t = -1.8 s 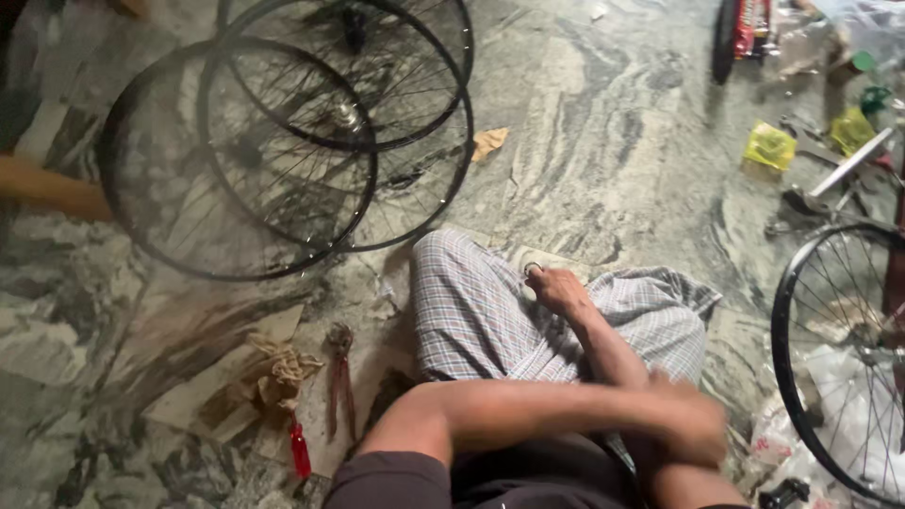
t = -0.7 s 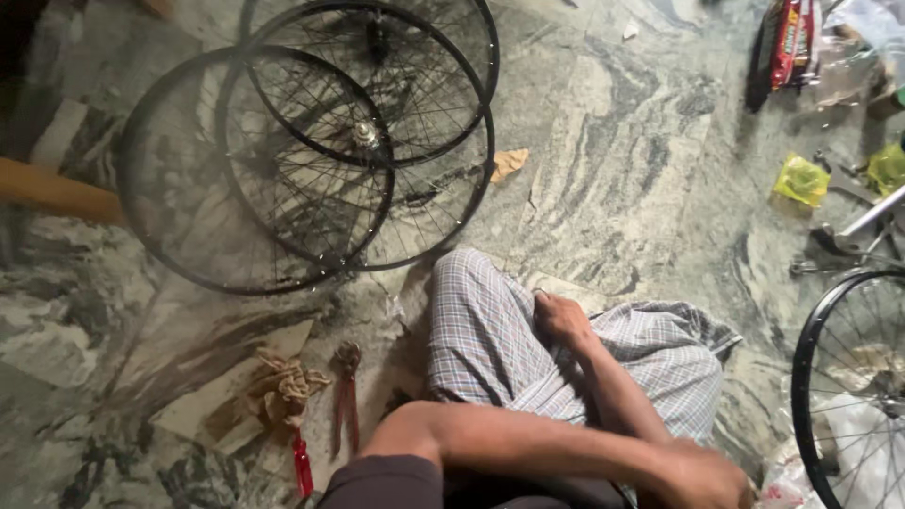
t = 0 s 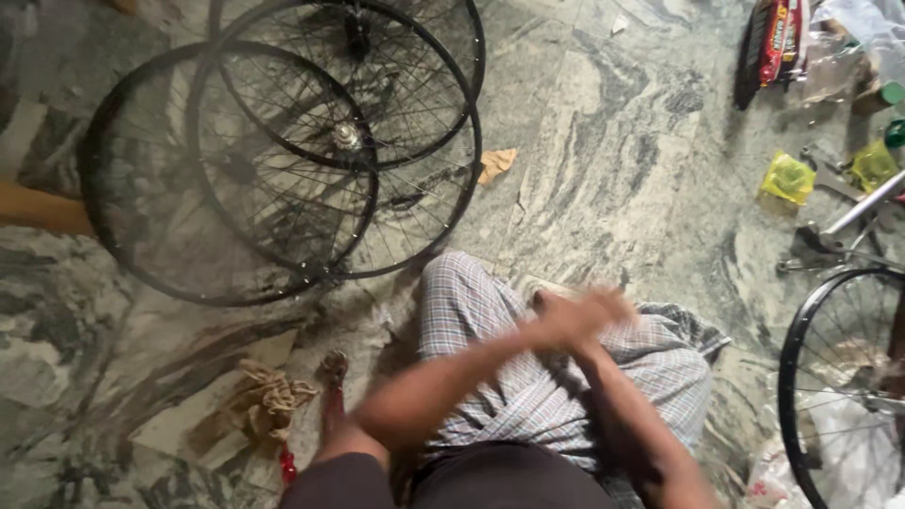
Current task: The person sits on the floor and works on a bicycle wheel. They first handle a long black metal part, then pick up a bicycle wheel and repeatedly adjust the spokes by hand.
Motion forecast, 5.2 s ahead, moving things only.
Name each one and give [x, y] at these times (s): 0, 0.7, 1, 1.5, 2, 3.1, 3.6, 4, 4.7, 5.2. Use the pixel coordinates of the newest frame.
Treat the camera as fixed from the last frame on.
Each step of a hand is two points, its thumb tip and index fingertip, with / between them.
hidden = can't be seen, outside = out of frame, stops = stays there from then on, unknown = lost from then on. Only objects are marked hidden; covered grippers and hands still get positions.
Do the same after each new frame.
black bicycle wheel with silver hub: [335, 139] [330, 138] [318, 148] [699, 321] [743, 419] [773, 457] [746, 415] [739, 415] [744, 392] [743, 370]
small round metal spoke wrench: [539, 302] [554, 311] [575, 312] [741, 346] [760, 414] [631, 319] [591, 326] [571, 356] [574, 354] [580, 353]
left hand: [601, 329]/[600, 314] [347, 172]/[335, 188] [316, 159]/[314, 193] [583, 301]/[572, 308] [663, 397]/[654, 373] [560, 317]/[544, 286] [535, 318]/[534, 317] [536, 305]/[537, 295] [539, 292]/[548, 292] [544, 299]/[544, 292]
right hand: [529, 295]/[530, 288] [539, 285]/[529, 297] [575, 292]/[563, 303] [718, 347]/[716, 345] [747, 410]/[737, 419] [628, 326]/[624, 329] [579, 341]/[592, 336] [561, 367]/[574, 363] [567, 369]/[579, 363] [573, 365]/[586, 358]

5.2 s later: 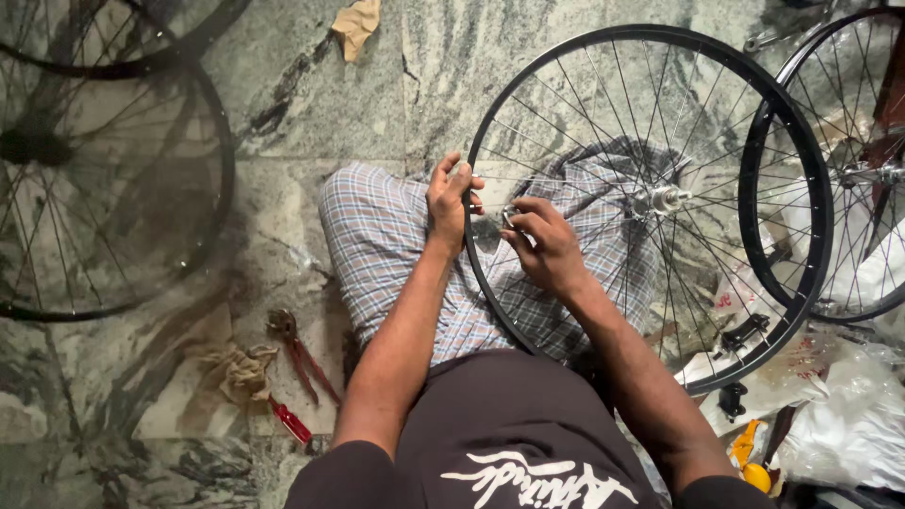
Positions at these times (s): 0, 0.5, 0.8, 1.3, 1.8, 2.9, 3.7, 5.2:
black bicycle wheel with silver hub: [653, 206] [647, 203] [645, 215] [613, 228] [662, 118] [576, 198] [681, 73] [633, 124]
small round metal spoke wrench: [509, 218] [670, 223] [682, 227] hidden hidden hidden hidden hidden
left hand: [464, 167]/[465, 157] [468, 168]/[476, 170] [458, 173]/[472, 174] [474, 189]/[470, 189] [497, 162]/[463, 100] [509, 210]/[492, 184] [763, 216]/[792, 89] [783, 53]/outside
right hand: [504, 232]/[515, 221] [657, 201]/[663, 200] [674, 214]/[676, 216] [648, 212]/[651, 213] [745, 160]/[727, 165] [635, 172]/[624, 176] [709, 97]/[683, 98] outside

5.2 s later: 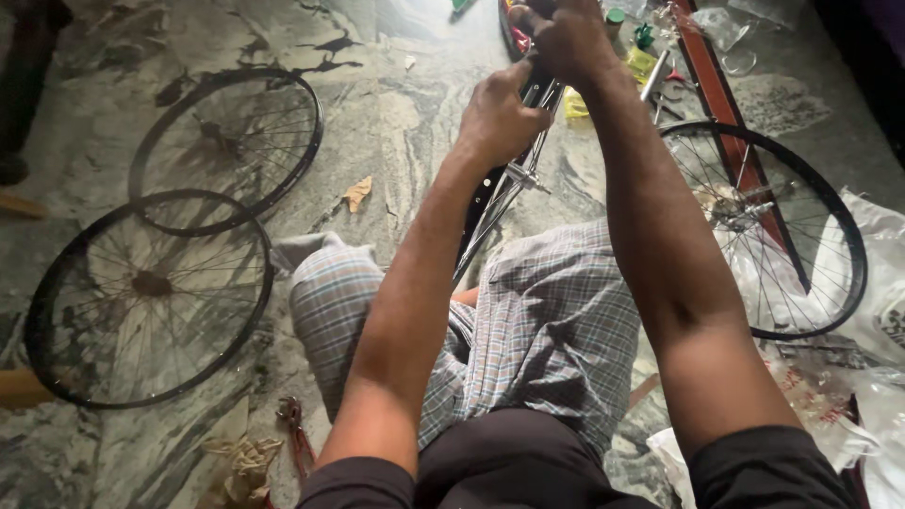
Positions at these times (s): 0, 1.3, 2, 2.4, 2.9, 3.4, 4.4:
black bicycle wheel with silver hub: [509, 170] [504, 107] [656, 185] [669, 220] [646, 225] [638, 225] [692, 242]
small round metal spoke wrench: hidden hidden hidden hidden [527, 229] [514, 239] [584, 279]
left hand: [541, 113]/[531, 65] [456, 172]/[433, 119] [465, 205]/[456, 180] [486, 215]/[492, 208] [459, 214]/[470, 205] [463, 200]/[466, 187] [567, 216]/[556, 187]
right hand: [517, 13]/[524, 9] [583, 82]/[565, 88] [724, 136]/[711, 145] [720, 179]/[726, 200] [517, 243]/[530, 234] [512, 255]/[519, 246] [581, 295]/[594, 283]

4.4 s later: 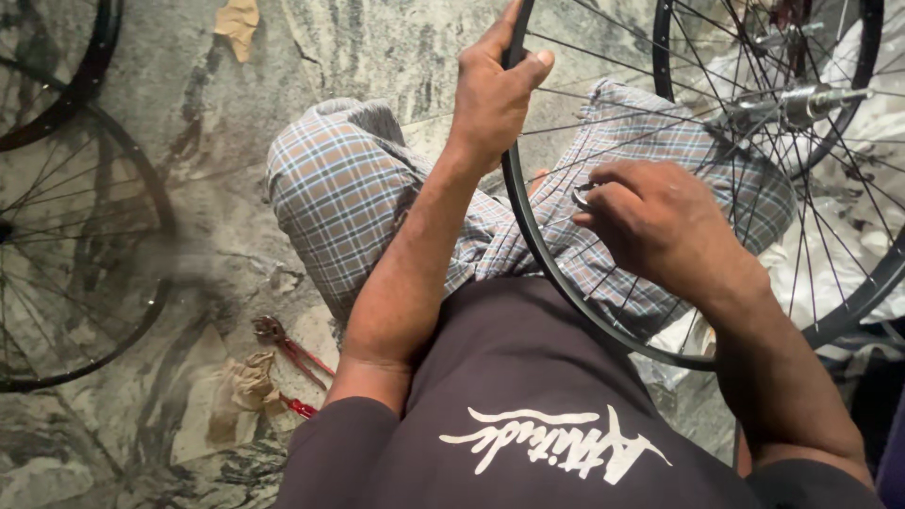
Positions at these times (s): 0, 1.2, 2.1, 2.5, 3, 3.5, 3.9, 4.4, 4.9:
black bicycle wheel with silver hub: [749, 113] [761, 115] [757, 109] [747, 115] [750, 115] [755, 109] [760, 97] stops
small round metal spoke wrench: [583, 195] [550, 222] [546, 217] [579, 195] [545, 223] [542, 216] [555, 219] [564, 213] [568, 199]
left hand: [549, 57]/outside [541, 58]/outside [543, 59]/outside [541, 57]/outside [545, 57]/[542, 25] [539, 57]/outside [537, 55]/outside [536, 54]/outside [536, 53]/outside
right hand: [576, 221]/[599, 204] [546, 245]/[540, 206] [554, 252]/[557, 236] [560, 220]/[588, 203] [549, 246]/[549, 221] [551, 253]/[545, 226] [556, 253]/[555, 231] [553, 217]/[542, 175] [555, 218]/[572, 199]

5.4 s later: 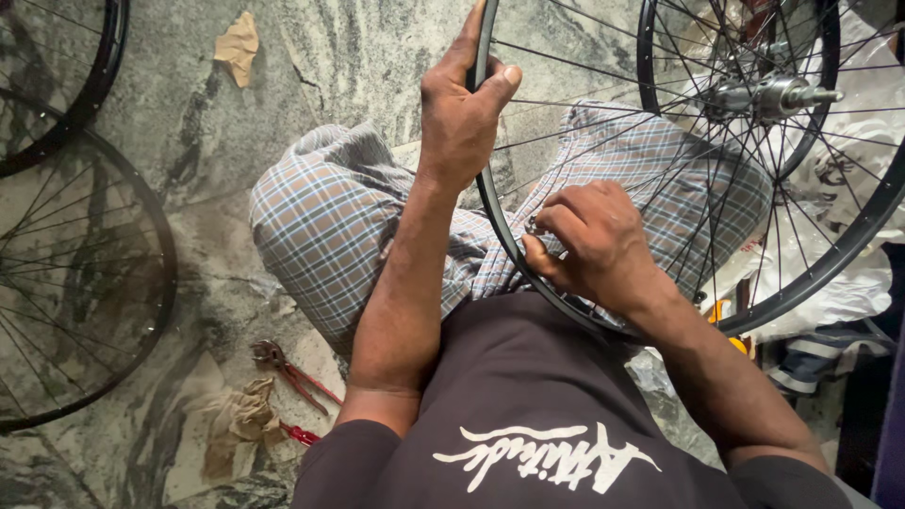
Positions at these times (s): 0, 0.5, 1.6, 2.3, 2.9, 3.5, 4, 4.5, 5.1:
black bicycle wheel with silver hub: [728, 105] [727, 102] [710, 107] [709, 103] stops
small round metal spoke wrench: [536, 229] [540, 235] [524, 193] [496, 223] [509, 222] [499, 223] [491, 216] [508, 214] [504, 216]
left hand: [514, 72]/outside [513, 71]/outside [485, 56]/outside [476, 51]/outside [475, 52]/outside [475, 44]/outside [476, 38]/outside [482, 39]/outside [486, 41]/outside
right hand: [531, 236]/[544, 224] [534, 241]/[531, 226] [534, 216]/[542, 207] [514, 226]/[494, 207] [506, 223]/[495, 195] [506, 252]/[484, 214] [512, 245]/[518, 226] [505, 234]/[522, 215] [504, 227]/[519, 213]

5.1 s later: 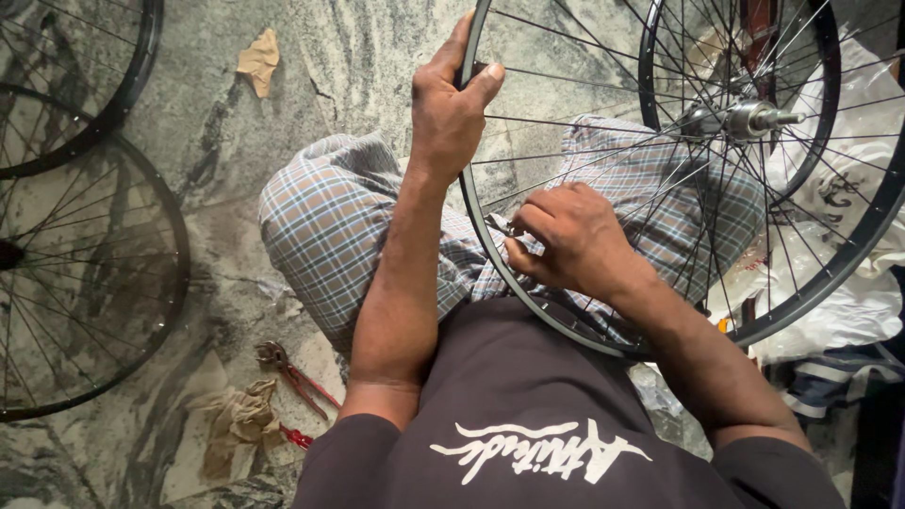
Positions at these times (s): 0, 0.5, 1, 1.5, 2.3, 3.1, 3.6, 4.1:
black bicycle wheel with silver hub: [707, 124] [703, 120] [698, 121] [694, 115] [690, 78] [686, 105] [693, 113] [688, 125]
small round metal spoke wrench: [512, 230] [513, 211] [510, 217] [503, 227] [514, 223] [500, 228] [506, 246] [492, 242]
left hand: [498, 70]/[477, 9] [498, 71]/[469, 9] [496, 61]/[476, 6] [486, 63]/[469, 8] [468, 69]/[438, 12] [472, 49]/outside [476, 64]/[451, 5] [472, 63]/[454, 16]
right hand: [512, 241]/[526, 228] [516, 214]/[512, 202] [507, 228]/[507, 200] [511, 249]/[506, 219] [514, 242]/[493, 214] [504, 231]/[492, 206] [504, 259]/[504, 239] [511, 239]/[504, 229]

